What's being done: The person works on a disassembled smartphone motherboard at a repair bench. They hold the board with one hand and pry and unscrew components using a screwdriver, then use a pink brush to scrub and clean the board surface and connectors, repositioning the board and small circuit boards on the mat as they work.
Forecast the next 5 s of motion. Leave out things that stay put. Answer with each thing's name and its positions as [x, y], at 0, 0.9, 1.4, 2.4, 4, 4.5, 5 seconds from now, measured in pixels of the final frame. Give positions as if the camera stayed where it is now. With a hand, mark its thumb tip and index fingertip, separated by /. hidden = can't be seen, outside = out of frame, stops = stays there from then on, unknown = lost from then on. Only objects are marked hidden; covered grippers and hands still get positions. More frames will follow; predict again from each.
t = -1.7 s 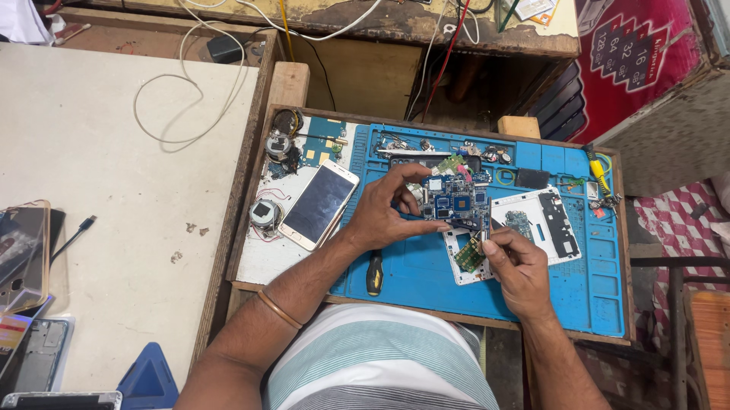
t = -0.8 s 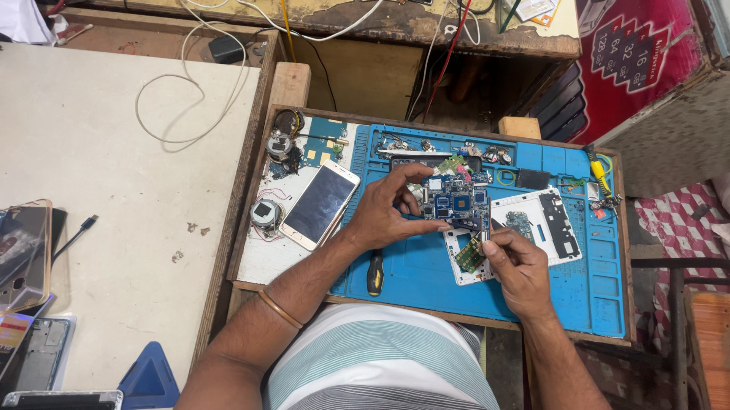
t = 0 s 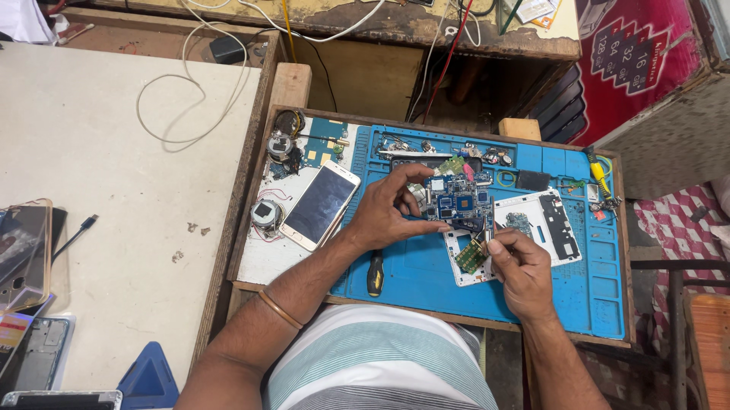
blue smartphone motherboard: [459, 202] [459, 201] [458, 202] [460, 205] [464, 198] [476, 195] [468, 201]
left hand: [440, 234]/[430, 173] [441, 232]/[432, 173] [439, 233]/[431, 177] [442, 235]/[434, 179] [391, 5]/[324, 8] [449, 242]/[451, 162] [442, 235]/[442, 172]

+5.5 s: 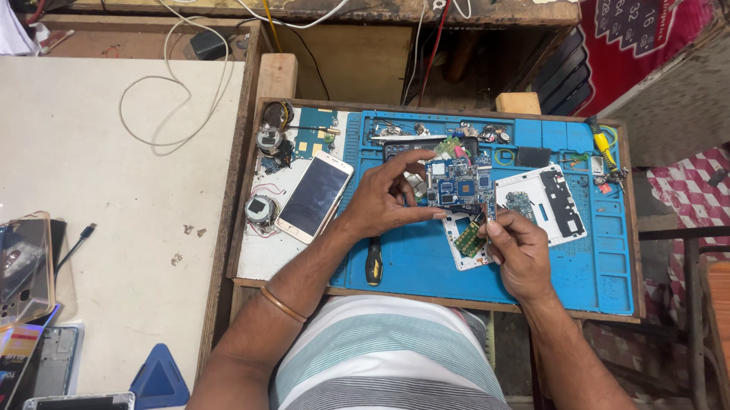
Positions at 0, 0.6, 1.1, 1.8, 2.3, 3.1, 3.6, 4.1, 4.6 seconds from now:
blue smartphone motherboard: [461, 186] [460, 188] [458, 188] [457, 190] [459, 193] [461, 195] [461, 196] [459, 192] [450, 198]
pink brush: [461, 154] [456, 155] [453, 157] [448, 161] [448, 162] [447, 164] [449, 164] [452, 161] hidden
left hand: [436, 220]/[432, 158] [436, 222]/[432, 162] [437, 224]/[433, 163] [438, 226]/[433, 164] [440, 229]/[436, 164] [441, 231]/[441, 167] [442, 233]/[440, 168] [442, 229]/[435, 164] [442, 239]/[441, 170]

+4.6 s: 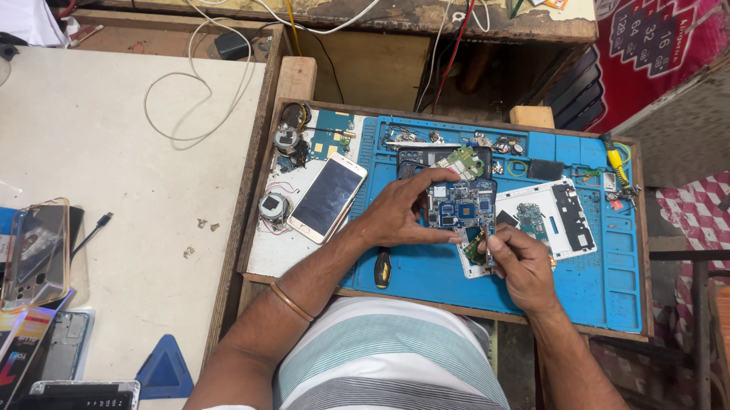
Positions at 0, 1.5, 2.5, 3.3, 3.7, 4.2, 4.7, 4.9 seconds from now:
blue smartphone motherboard: [462, 206] [466, 207] [466, 208] [461, 192] [460, 193] [459, 193] [452, 182] [449, 178]
pink brush: hidden hidden hidden [500, 180] [469, 201] [466, 203] [477, 191] [473, 196]
left hand: [452, 246]/[454, 177] [453, 241]/[449, 177] [453, 240]/[449, 180] [451, 221]/[438, 165] [451, 221]/[439, 164] [449, 219]/[436, 166] [448, 210]/[426, 160] [446, 205]/[423, 158]
right hand: [492, 241]/[482, 251] [490, 246]/[480, 253] [490, 245]/[481, 253] [511, 232]/[510, 214] [492, 240]/[494, 220] [491, 239]/[491, 219] [500, 233]/[500, 213] [501, 235]/[500, 215]

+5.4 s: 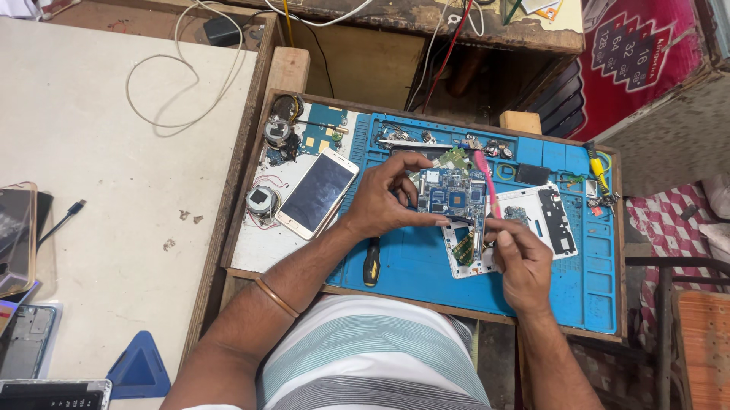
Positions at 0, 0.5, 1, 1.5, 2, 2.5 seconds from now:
blue smartphone motherboard: [453, 195] [456, 204] stops
pink brush: [488, 179] [453, 172] stops
left hand: [440, 224]/[428, 165] [442, 234]/[437, 176] [444, 239]/[438, 178] stops
right hand: [501, 235]/[489, 223] [484, 241]/[475, 248] stops

